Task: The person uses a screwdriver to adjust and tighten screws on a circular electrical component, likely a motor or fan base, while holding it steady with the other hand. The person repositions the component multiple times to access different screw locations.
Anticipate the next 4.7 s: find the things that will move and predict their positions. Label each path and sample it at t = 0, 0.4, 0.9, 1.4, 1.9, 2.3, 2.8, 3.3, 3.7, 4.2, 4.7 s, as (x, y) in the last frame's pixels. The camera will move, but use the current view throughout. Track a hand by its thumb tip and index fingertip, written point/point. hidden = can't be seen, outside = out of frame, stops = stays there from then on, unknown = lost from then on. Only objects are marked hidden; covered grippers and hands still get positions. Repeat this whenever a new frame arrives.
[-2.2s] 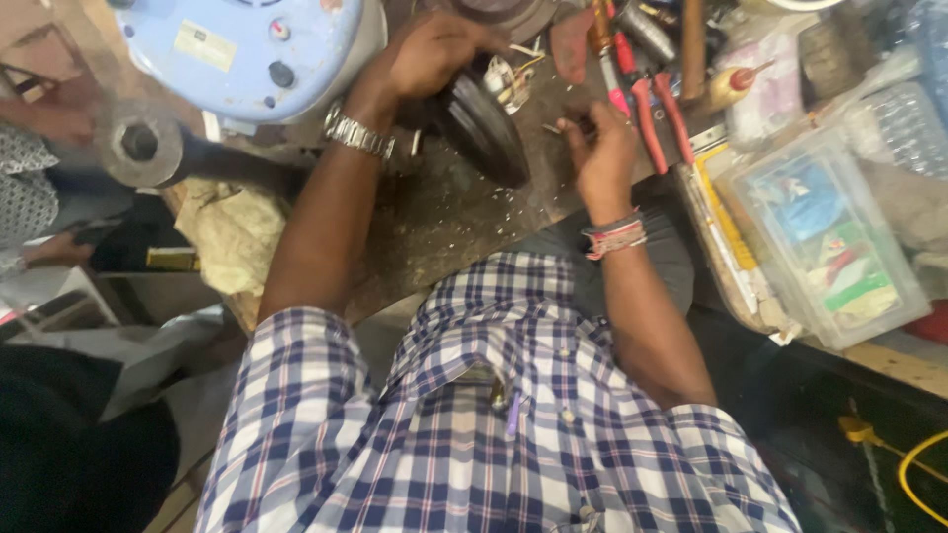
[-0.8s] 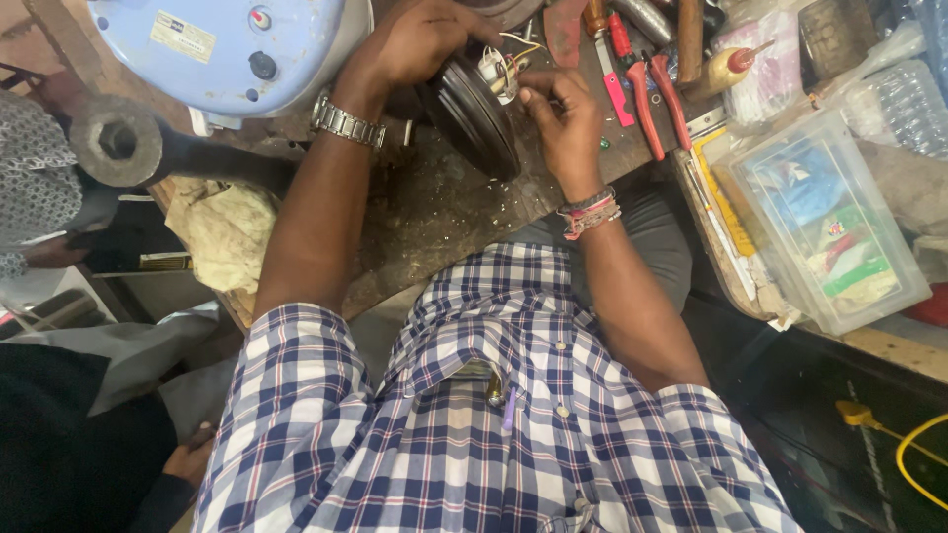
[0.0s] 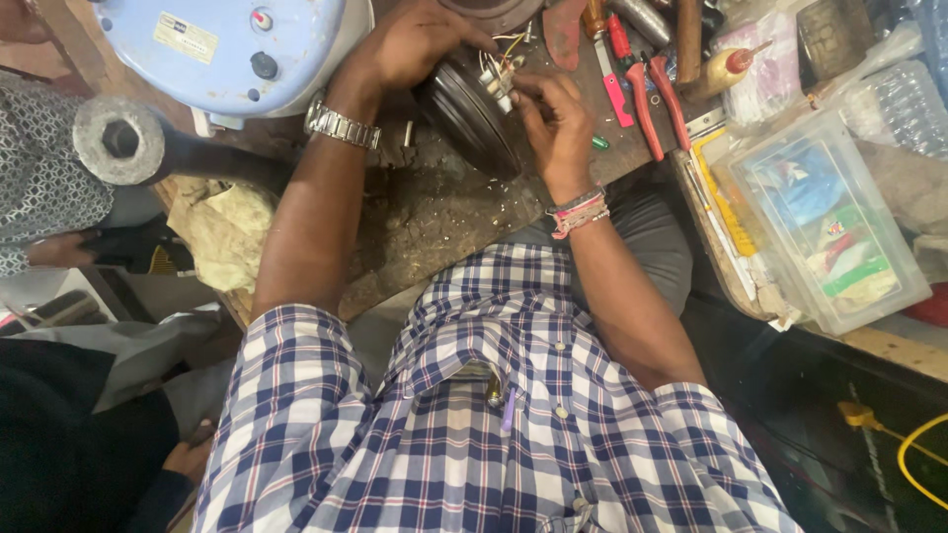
small green-handled screwdriver: (597, 142) hidden hidden hidden hidden (568, 130) (597, 49) (546, 53) stops
right hand: (518, 95)/(519, 78) (515, 91)/(511, 76) (512, 84)/(511, 70) (509, 85)/(515, 75) (511, 80)/(511, 75) (578, 152)/(582, 131) (587, 55)/(595, 43) (515, 73)/(528, 72) (510, 75)/(524, 72) (508, 76)/(527, 73) (518, 65)/(532, 65)

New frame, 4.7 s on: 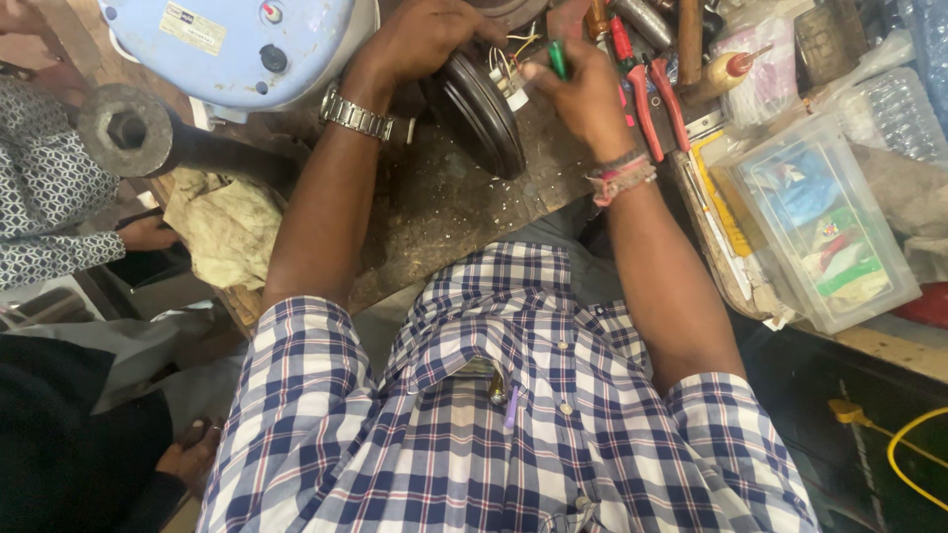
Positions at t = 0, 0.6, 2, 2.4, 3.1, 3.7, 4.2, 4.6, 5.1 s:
small green-handled screwdriver: (557, 56) (560, 90) (545, 81) (543, 73) (552, 65) (558, 59) (556, 60) (542, 66) (536, 69)
right hand: (525, 69)/(539, 69) (555, 96)/(570, 60) (539, 88)/(548, 57) (537, 84)/(547, 35) (531, 79)/(535, 31) (545, 63)/(559, 21) (539, 64)/(557, 23) (524, 74)/(540, 19) (535, 85)/(531, 35)

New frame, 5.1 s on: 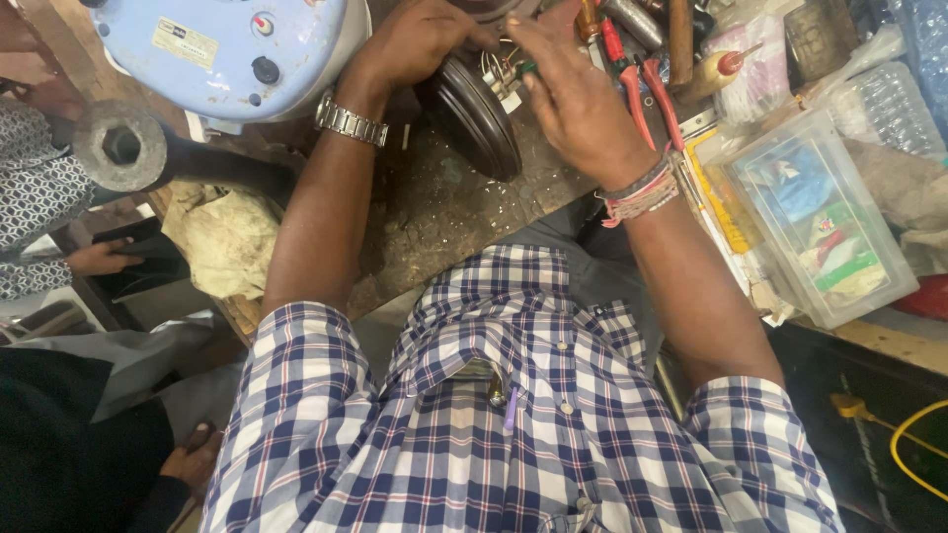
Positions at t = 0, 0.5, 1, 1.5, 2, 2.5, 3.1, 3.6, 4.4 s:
dark round fan motor with wires and capacitor: (471, 116) (473, 117) (474, 114) (472, 111) (473, 115) (474, 115) (490, 137) (498, 142) (499, 139)
small green-handled screwdriver: (526, 68) (589, 68) (554, 70) (553, 74) (533, 110) (534, 109) (547, 118) (559, 131) (565, 112)
left hand: (462, 36)/(488, 39) (467, 34)/(491, 42) (465, 31)/(493, 39) (456, 35)/(489, 36) (456, 36)/(486, 38) (461, 35)/(487, 42) (478, 56)/(506, 66) (506, 98)/(519, 90) (515, 100)/(514, 89)
right hand: (526, 83)/(519, 35) (576, 71)/(579, 39) (511, 80)/(529, 78) (524, 82)/(529, 74) (506, 103)/(508, 105) (508, 99)/(513, 103) (525, 125)/(540, 125) (535, 135)/(545, 140) (530, 115)/(541, 118)

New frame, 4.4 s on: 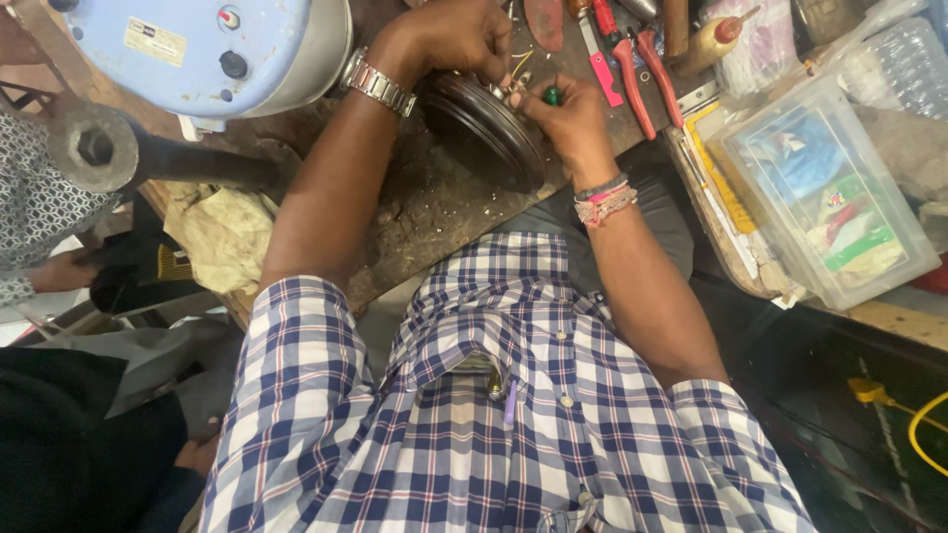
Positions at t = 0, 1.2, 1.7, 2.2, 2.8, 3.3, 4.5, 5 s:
small green-handled screwdriver: (552, 93) (544, 94) (593, 89) (546, 104) (543, 103) (530, 88) (532, 88) (525, 88)
left hand: (500, 84)/(498, 72) (490, 109)/(508, 64) (489, 103)/(520, 63) (488, 102)/(519, 64) (488, 100)/(519, 62) (490, 101)/(515, 67) (484, 98)/(516, 63) (488, 100)/(518, 60)
right hand: (517, 99)/(529, 101) (505, 105)/(521, 104) (586, 93)/(599, 74) (547, 110)/(551, 79) (544, 109)/(546, 79) (525, 97)/(516, 65) (533, 97)/(523, 67) (519, 102)/(509, 66)

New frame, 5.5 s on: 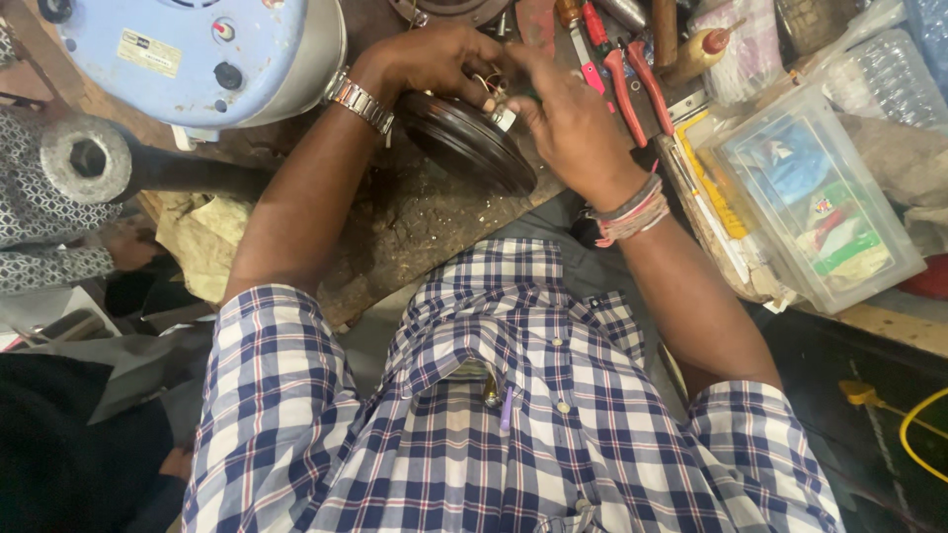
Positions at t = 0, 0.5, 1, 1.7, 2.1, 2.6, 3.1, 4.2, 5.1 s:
small green-handled screwdriver: (531, 85) (540, 71) (534, 72) (537, 64) hidden hidden hidden (529, 86) hidden
right hand: (514, 103)/(514, 45) (530, 82)/(534, 43) (517, 78)/(524, 51) (514, 66)/(524, 43) (505, 89)/(497, 47) (503, 94)/(487, 36) (499, 95)/(484, 44) (521, 94)/(509, 54) (510, 101)/(499, 48)

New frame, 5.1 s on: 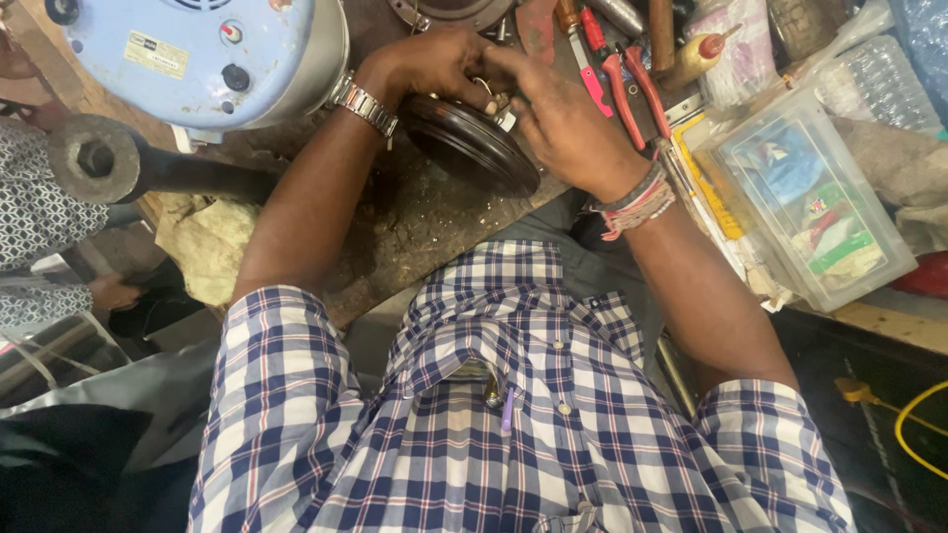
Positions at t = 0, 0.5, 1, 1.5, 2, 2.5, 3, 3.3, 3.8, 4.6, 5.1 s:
dark round fan motor with wires and capacitor: (471, 142) (473, 144) (469, 145) (470, 142) (475, 142) (473, 145) (476, 144) (476, 143) (475, 147) (465, 188) (496, 111)
small green-handled screwdriver: hidden hidden (525, 87) (523, 86) (533, 98) (542, 108) (550, 117) (547, 107) (535, 108) (516, 139) (564, 93)
left hand: (490, 112)/(508, 88) (491, 113)/(507, 85) (489, 116)/(509, 83) (493, 115)/(511, 83) (487, 113)/(514, 76) (494, 113)/(515, 78) (493, 115)/(510, 78) (488, 116)/(508, 76) (490, 116)/(513, 72) (410, 150)/(415, 145) (455, 127)/(435, 95)
right hand: (509, 103)/(498, 51) (508, 100)/(499, 53) (510, 94)/(506, 55) (509, 92)/(506, 55) (502, 110)/(475, 60) (506, 100)/(493, 65) (531, 118)/(539, 107) (505, 119)/(514, 117) (502, 110)/(503, 107) (486, 152)/(489, 141) (530, 96)/(523, 78)

